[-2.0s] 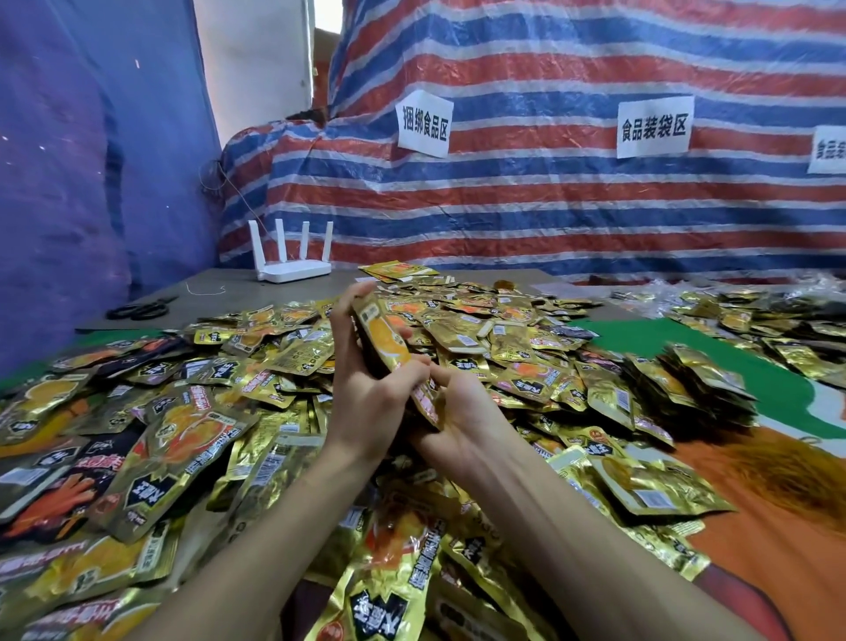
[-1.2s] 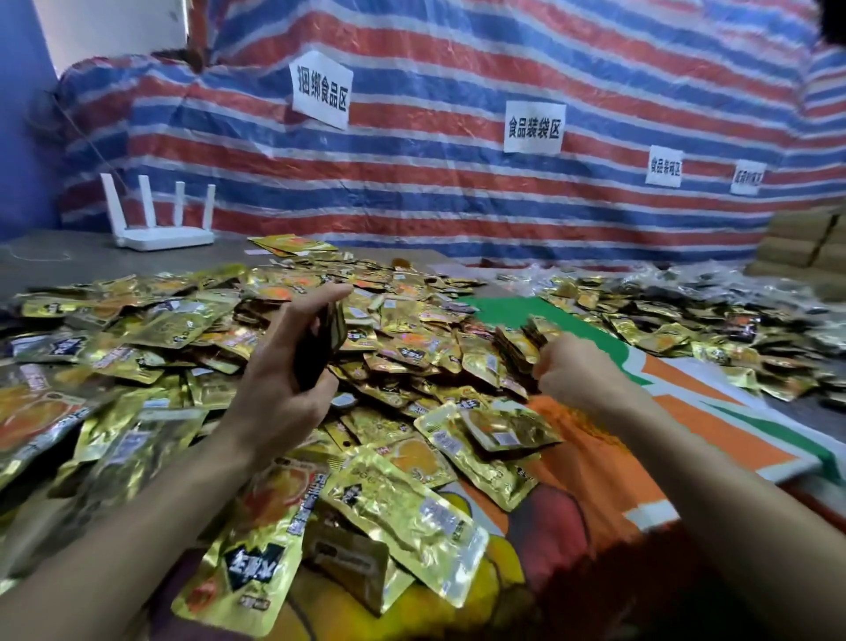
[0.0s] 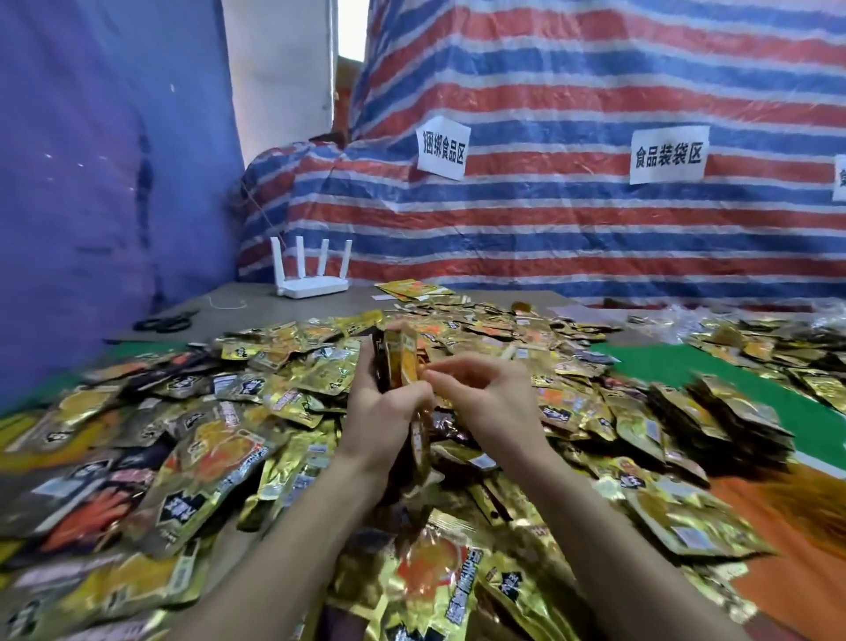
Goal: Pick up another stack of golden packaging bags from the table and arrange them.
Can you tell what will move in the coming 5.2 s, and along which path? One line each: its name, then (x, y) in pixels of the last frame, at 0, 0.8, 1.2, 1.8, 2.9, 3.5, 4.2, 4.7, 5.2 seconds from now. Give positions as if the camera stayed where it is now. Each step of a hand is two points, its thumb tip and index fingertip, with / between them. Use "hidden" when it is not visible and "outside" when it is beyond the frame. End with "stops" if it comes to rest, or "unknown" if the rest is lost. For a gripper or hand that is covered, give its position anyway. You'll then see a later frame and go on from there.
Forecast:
stack of golden snack bags: (400, 383) (413, 401) (353, 371) (364, 376) (425, 373) (694, 363) (693, 373) (708, 385) (708, 385)
yellow rubber band: (423, 371) (469, 369) (396, 403) (387, 393) (423, 367) hidden hidden hidden hidden
left hand: (432, 399)/(421, 344) (432, 408)/(445, 384) (382, 358)/(336, 300) (372, 345)/(366, 350) (449, 358)/(415, 339) (501, 440)/(510, 406) (500, 447)/(511, 435) (474, 407)/(477, 385) outside/(377, 483)
right hand: (424, 373)/(423, 369) (475, 358)/(459, 323) (387, 429)/(390, 371) (372, 424)/(389, 366) (429, 404)/(424, 359) (696, 389)/(715, 370) (674, 384)/(704, 393) (538, 472)/(552, 433) outside/(487, 506)

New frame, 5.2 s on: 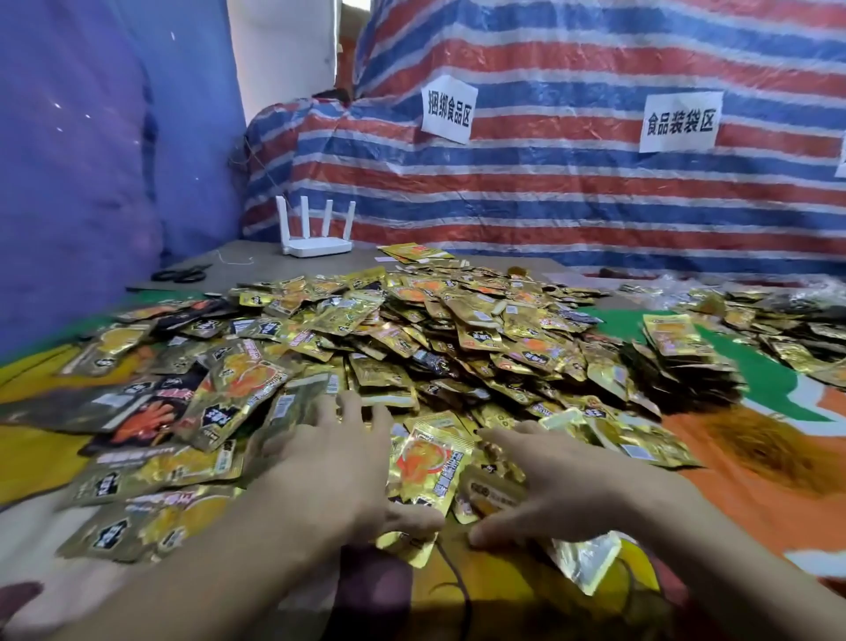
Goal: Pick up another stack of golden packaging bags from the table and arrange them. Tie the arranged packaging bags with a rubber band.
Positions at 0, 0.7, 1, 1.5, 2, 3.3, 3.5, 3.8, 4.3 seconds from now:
stack of golden snack bags: hidden hidden (430, 414) (404, 360) (401, 320) (437, 319) (431, 329) (424, 326) (420, 327)
left hand: (442, 520)/(381, 403) (406, 470)/(369, 415) (388, 446)/(346, 393) (343, 368)/(351, 367) (342, 316)/(351, 303) (462, 337)/(447, 313) (453, 354)/(446, 333) (439, 329)/(437, 322) (446, 367)/(399, 280)
right hand: (464, 542)/(471, 424) (500, 455)/(493, 423) (490, 448)/(477, 371) (437, 350)/(435, 344) (444, 304)/(447, 301) (432, 283)/(420, 287) (436, 287)/(415, 299) (418, 299)/(405, 302) (440, 301)/(411, 297)

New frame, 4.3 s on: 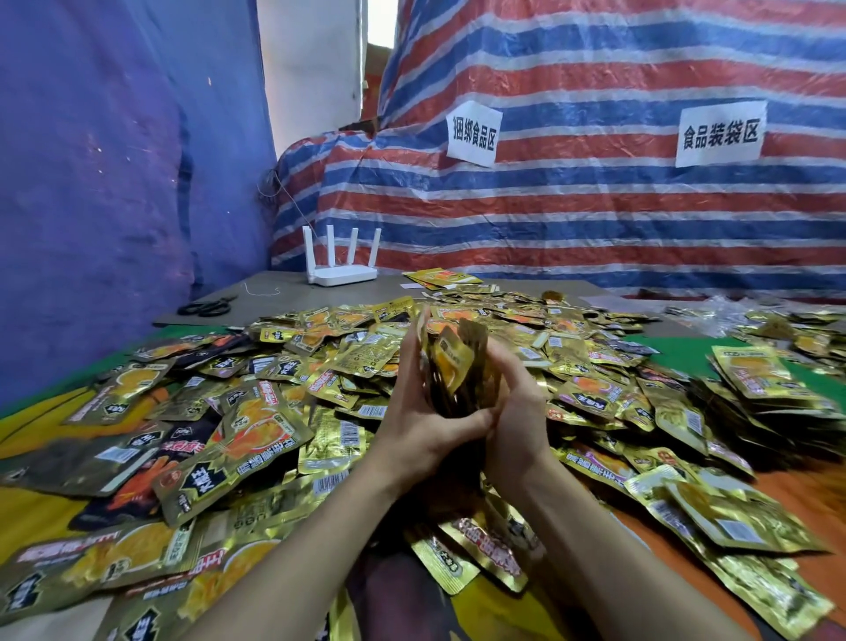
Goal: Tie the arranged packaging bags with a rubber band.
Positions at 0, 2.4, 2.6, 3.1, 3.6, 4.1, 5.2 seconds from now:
stack of golden snack bags: (457, 370) (414, 359) (462, 377) (620, 419) (602, 414) (587, 408) (397, 386)
yellow rubber band: hidden hidden hidden hidden hidden outside (503, 374)
right hand: (481, 340)/(446, 334) (455, 385)/(423, 360) (522, 390)/(517, 367) outside outside outside (527, 353)/(528, 375)

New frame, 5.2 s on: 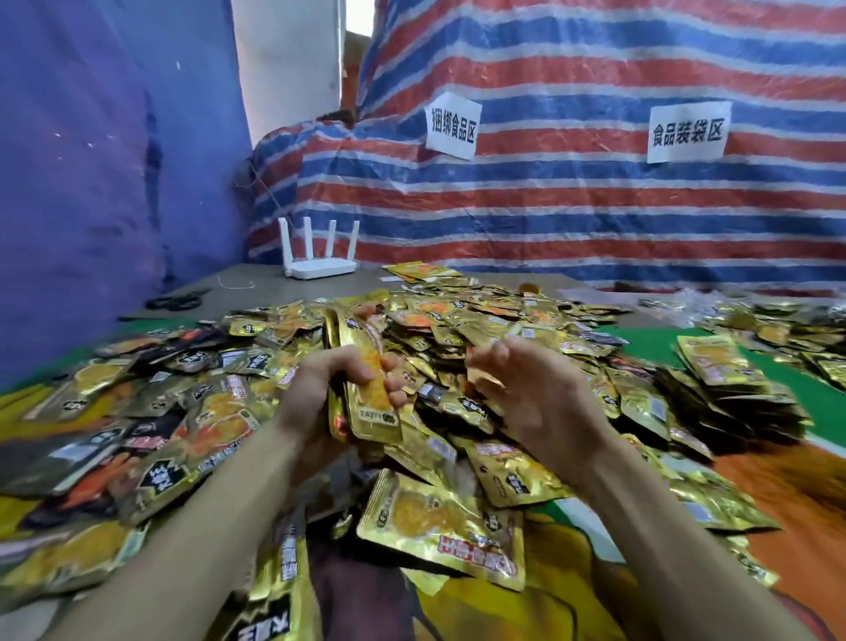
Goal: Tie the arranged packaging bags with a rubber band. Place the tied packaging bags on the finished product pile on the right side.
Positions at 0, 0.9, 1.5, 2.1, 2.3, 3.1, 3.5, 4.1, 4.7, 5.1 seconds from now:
stack of golden snack bags: (362, 377) (374, 389) (372, 381) (373, 379) (385, 382) (443, 391) (735, 370) (841, 371) outside outside
yellow rubber band: (469, 363) (432, 388) (434, 382) (404, 393) (397, 379) hidden hidden hidden hidden hidden
left hand: (382, 384)/(398, 353) (399, 408)/(422, 345) (405, 384)/(399, 311) (402, 349)/(385, 316) (410, 354)/(405, 344) (475, 382)/(457, 331) (550, 422)/(537, 361) (565, 440)/(569, 406) (590, 401)/(589, 362) (499, 515)/(496, 426)
right hand: (493, 342)/(493, 364) (443, 373)/(431, 386) (416, 396)/(426, 334) (379, 428)/(393, 354) (383, 422)/(396, 355) (432, 439)/(429, 340) (690, 417)/(664, 317) (790, 389)/outside (688, 327)/(728, 318) (528, 394)/(534, 367)

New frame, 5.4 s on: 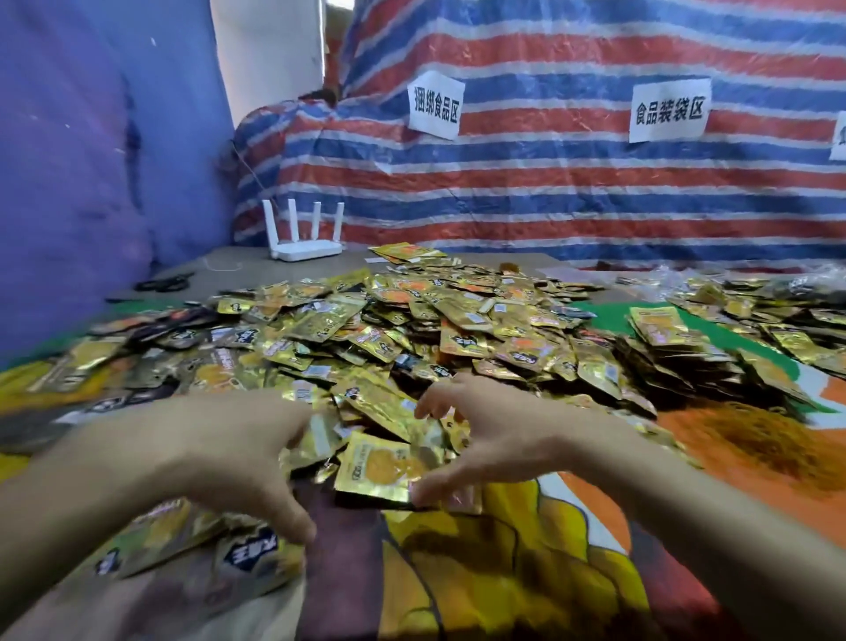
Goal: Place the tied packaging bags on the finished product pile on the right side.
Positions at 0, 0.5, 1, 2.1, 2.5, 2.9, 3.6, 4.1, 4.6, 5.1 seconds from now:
stack of golden snack bags: hidden hidden (333, 430) (343, 418) (337, 384) (306, 325) (357, 325) (368, 332) (322, 319) (343, 329)
right hand: (409, 495)/(409, 411) (389, 394)/(408, 412) (354, 455)/(375, 393) (382, 414)/(389, 392) (398, 366)/(401, 350) (368, 293)/(370, 335) (363, 315)/(358, 324) (365, 316)/(337, 332) (392, 314)/(376, 318) (377, 326)/(326, 329)

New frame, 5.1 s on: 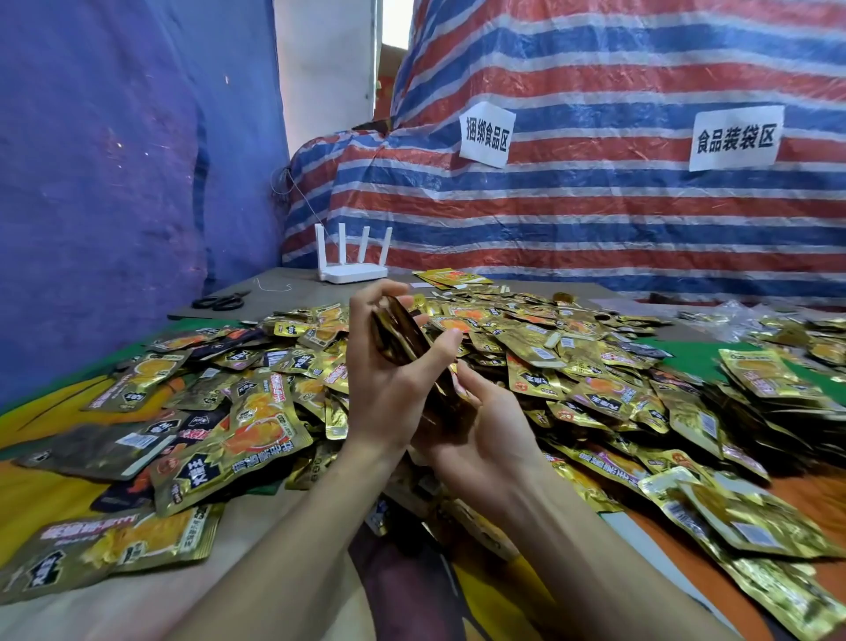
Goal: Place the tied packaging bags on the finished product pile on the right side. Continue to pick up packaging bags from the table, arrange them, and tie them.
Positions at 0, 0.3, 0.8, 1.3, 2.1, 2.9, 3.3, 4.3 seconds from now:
stack of golden snack bags: (420, 363) (419, 364) (520, 344) (704, 410) (624, 417) (622, 417) (620, 418) (522, 436)
yellow rubber band: hidden hidden hidden hidden hidden outside outside (561, 378)
left hand: (456, 331)/(412, 287) (454, 342)/(408, 285) (566, 368)/(544, 285) (713, 463)/(758, 360) (646, 471)/(678, 365) (652, 476)/(683, 368) (648, 478)/(680, 370) (544, 439)/(561, 355)
right hand: (452, 361)/(399, 362) (444, 373)/(405, 359) (546, 394)/(527, 381) outside/(830, 500) outside outside outside (561, 368)/(562, 377)

